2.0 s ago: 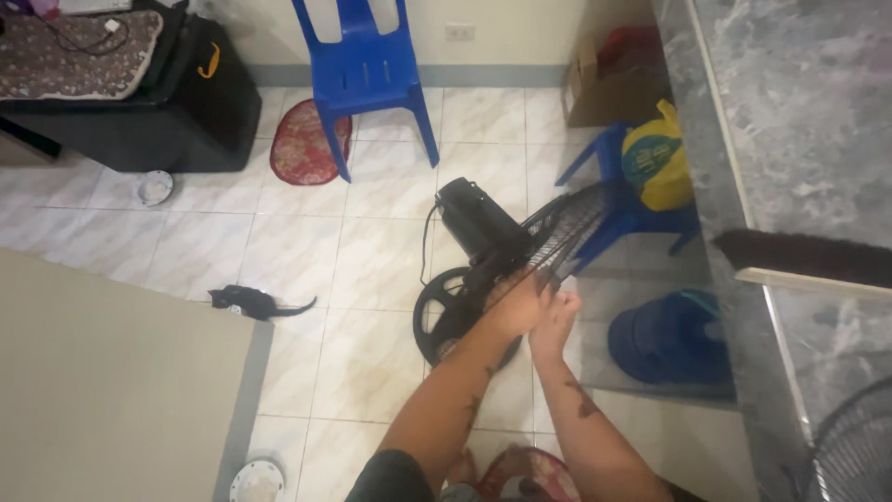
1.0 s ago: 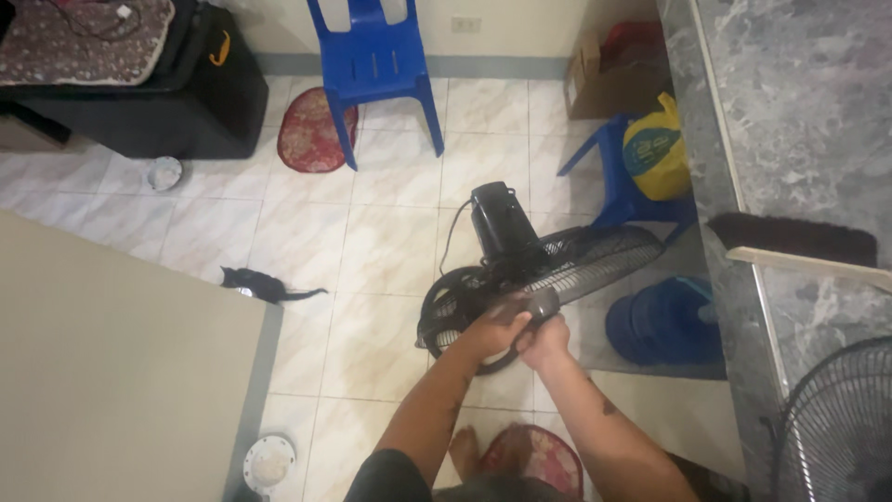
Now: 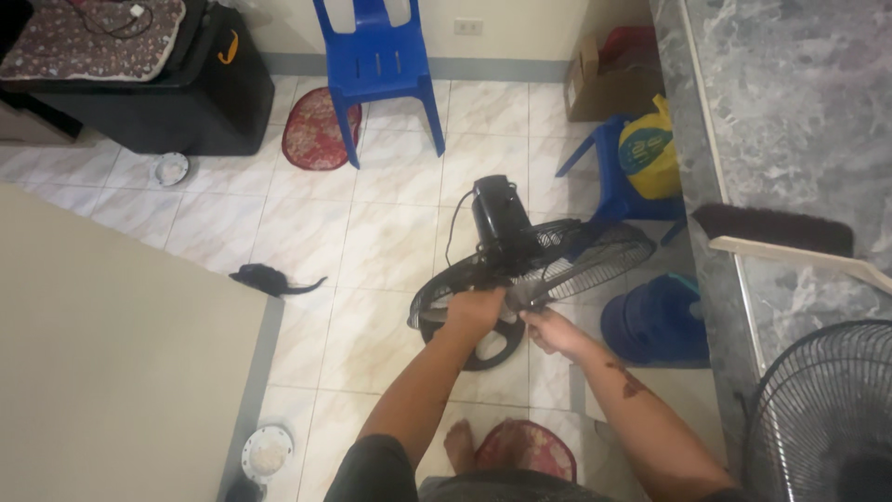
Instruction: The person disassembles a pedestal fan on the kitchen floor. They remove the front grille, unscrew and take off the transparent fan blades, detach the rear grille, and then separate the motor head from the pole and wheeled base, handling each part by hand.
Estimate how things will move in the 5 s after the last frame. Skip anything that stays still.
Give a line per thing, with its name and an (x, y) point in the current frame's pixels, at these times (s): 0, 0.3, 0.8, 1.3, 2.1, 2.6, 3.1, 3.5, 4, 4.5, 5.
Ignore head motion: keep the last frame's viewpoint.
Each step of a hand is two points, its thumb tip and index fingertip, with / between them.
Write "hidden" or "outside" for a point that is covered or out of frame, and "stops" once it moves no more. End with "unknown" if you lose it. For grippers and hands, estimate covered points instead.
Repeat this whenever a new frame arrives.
transparent three-blade fan propeller: (527, 293) (527, 289) (532, 294) (527, 291) (523, 292) (522, 289) (528, 296) (524, 288) (510, 286) (517, 285) (521, 291)
left hand: (496, 299)/(499, 293) (493, 306)/(500, 289) (524, 333)/(523, 328) (530, 312)/(543, 311) (536, 308)/(537, 305) (541, 305)/(544, 302) (542, 304)/(544, 304) (542, 304)/(543, 305) (547, 290)/(550, 291) (521, 301)/(539, 298) (527, 309)/(532, 314)
right hand: (523, 311)/(529, 319) (530, 309)/(536, 321) (554, 295)/(556, 278) (553, 294)/(549, 286) (549, 292)/(539, 290) (551, 285)/(549, 286) (551, 292)/(541, 291) (548, 290)/(539, 288) (538, 282)/(533, 278) (543, 285)/(535, 285) (554, 288)/(548, 287)

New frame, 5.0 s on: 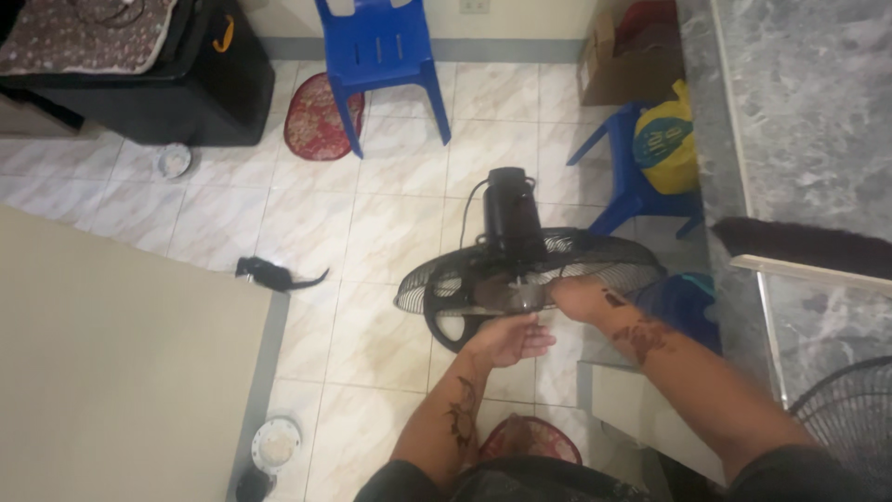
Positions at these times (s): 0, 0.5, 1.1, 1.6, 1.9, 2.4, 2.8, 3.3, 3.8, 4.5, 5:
transparent three-blade fan propeller: (527, 296) (529, 292) (522, 299) (548, 301) (552, 300) (545, 301) (544, 297) (556, 302) (551, 300) stops
left hand: (533, 316)/(538, 321) (547, 313)/(551, 313) (566, 298)/(570, 298) (572, 315)/(581, 306) (574, 312)/(580, 311) (568, 315)/(569, 320) (519, 334)/(508, 315) (537, 304)/(536, 284) (526, 305)/(526, 285) (506, 308)/(501, 293) (501, 310)/(497, 299)
right hand: (562, 294)/(556, 292) (561, 291)/(553, 290) (542, 297)/(539, 290) (571, 285)/(587, 264) (587, 272)/(619, 249) (463, 343)/(454, 321) (548, 330)/(569, 319) (558, 314)/(552, 312) (555, 315)/(560, 312) (551, 317)/(553, 311) (550, 318)/(550, 316)

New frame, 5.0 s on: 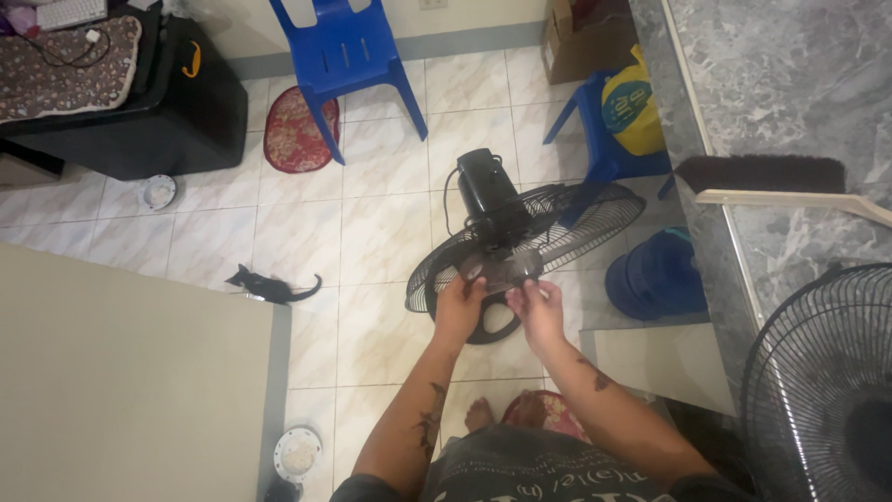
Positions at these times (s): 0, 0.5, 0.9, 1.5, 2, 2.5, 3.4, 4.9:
black round blade cap: (527, 286) (526, 287) (526, 287) (529, 285) (529, 286) (538, 288) (546, 292) (586, 304)
left hand: (482, 280)/(478, 270) (477, 282)/(476, 274) (476, 284)/(474, 277) (476, 284)/(476, 278) (474, 285)/(475, 278) (475, 285)/(476, 279) (486, 284)/(483, 275) (498, 280)/(499, 272)
right hand: (534, 283)/(535, 282) (539, 281)/(524, 286) (539, 283)/(529, 282) (545, 280)/(529, 288) (545, 275)/(526, 287) (549, 271)/(527, 275) (551, 272)/(546, 275) (598, 289)/(581, 280)

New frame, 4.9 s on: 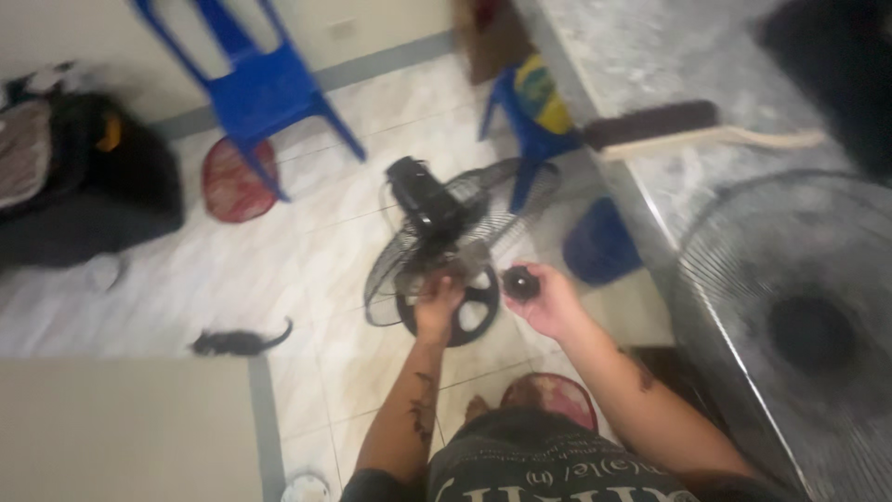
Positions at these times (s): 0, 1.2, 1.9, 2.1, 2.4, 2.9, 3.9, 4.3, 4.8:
transparent three-blade fan propeller: (471, 259) (439, 272) (478, 258) (479, 263) (481, 266) (508, 295) (538, 306) (595, 286) (720, 307)
black round blade cap: (521, 283) (836, 280) hidden hidden hidden hidden (810, 300) stops
left hand: (445, 281)/(446, 274) (448, 285)/(449, 273) (446, 278)/(447, 273) (444, 280)/(448, 272) (443, 310)/(446, 305) (439, 327)/(466, 333) (491, 351)/(508, 339) (577, 317)/(595, 308) (769, 294)/(789, 295)
right hand: (530, 267)/(515, 263) (855, 276)/(859, 264) (476, 252)/(491, 258) (470, 256)/(471, 256) (465, 262)/(471, 254) (493, 296)/(500, 285) (714, 352)/(677, 318) (874, 373)/(814, 360) outside

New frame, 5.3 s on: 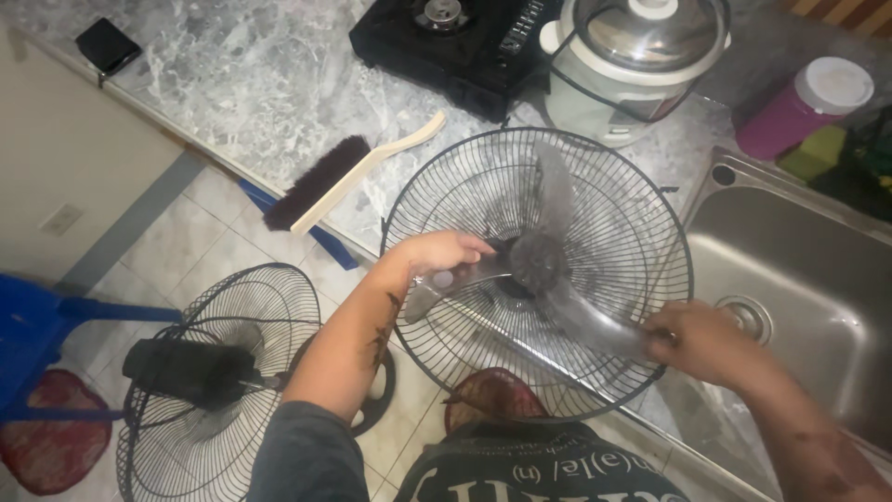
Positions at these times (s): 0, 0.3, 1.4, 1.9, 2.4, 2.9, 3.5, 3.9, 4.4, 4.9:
transparent three-blade fan propeller: (538, 261) (531, 267) (548, 205) stops
black wire rear fan grille: (223, 383) (223, 383) (223, 383) (224, 385) (230, 374) (232, 368) (238, 375) (240, 375) (249, 374) (231, 385)
left hand: (474, 260)/(491, 257) (473, 264)/(481, 264) (197, 448)/(191, 432) outside outside outside/(112, 499) outside/(112, 497) outside/(117, 496) outside/(133, 493) outside/(86, 500)
right hand: (651, 350)/(642, 331) (639, 347)/(632, 331) (371, 373)/(361, 347) (272, 397)/(274, 387) (257, 385)/(266, 360) (222, 404)/(243, 372) (227, 400)/(248, 381) (218, 406)/(230, 381) (223, 404)/(235, 392) (319, 360)/(320, 378)

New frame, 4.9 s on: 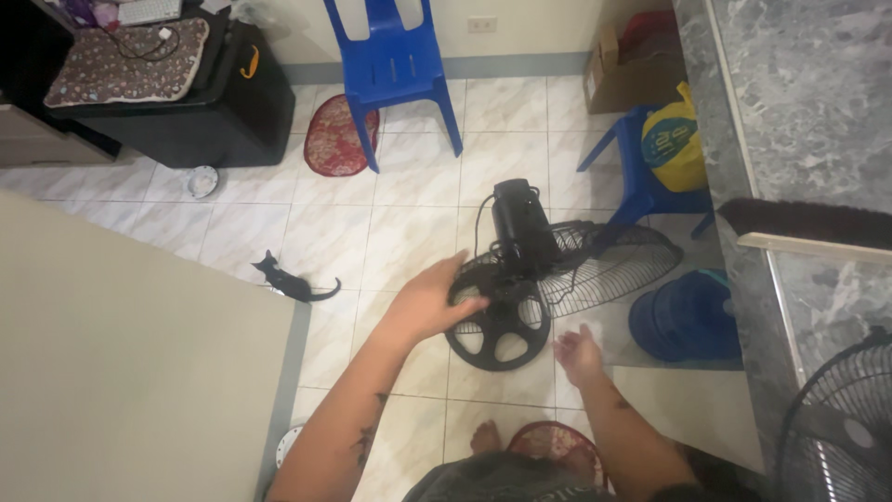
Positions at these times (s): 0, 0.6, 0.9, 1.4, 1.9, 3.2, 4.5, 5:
black wire rear fan grille: (557, 273) (561, 271) (552, 272) (535, 257) (515, 250) (522, 247) (520, 246) (521, 238)
left hand: (481, 301)/(467, 253) (548, 254)/(554, 218) (529, 227)/(538, 196) (477, 192)/(488, 168) (426, 182)/(435, 173) (398, 268)/(397, 257) (406, 266)/(404, 254) (407, 267)/(405, 254)
right hand: (583, 314)/(561, 322) (552, 305)/(540, 308) (552, 317)/(539, 323) (563, 318)/(554, 328) (569, 317)/(564, 329) (490, 246)/(530, 243) (498, 244)/(522, 254) (502, 251)/(529, 244)

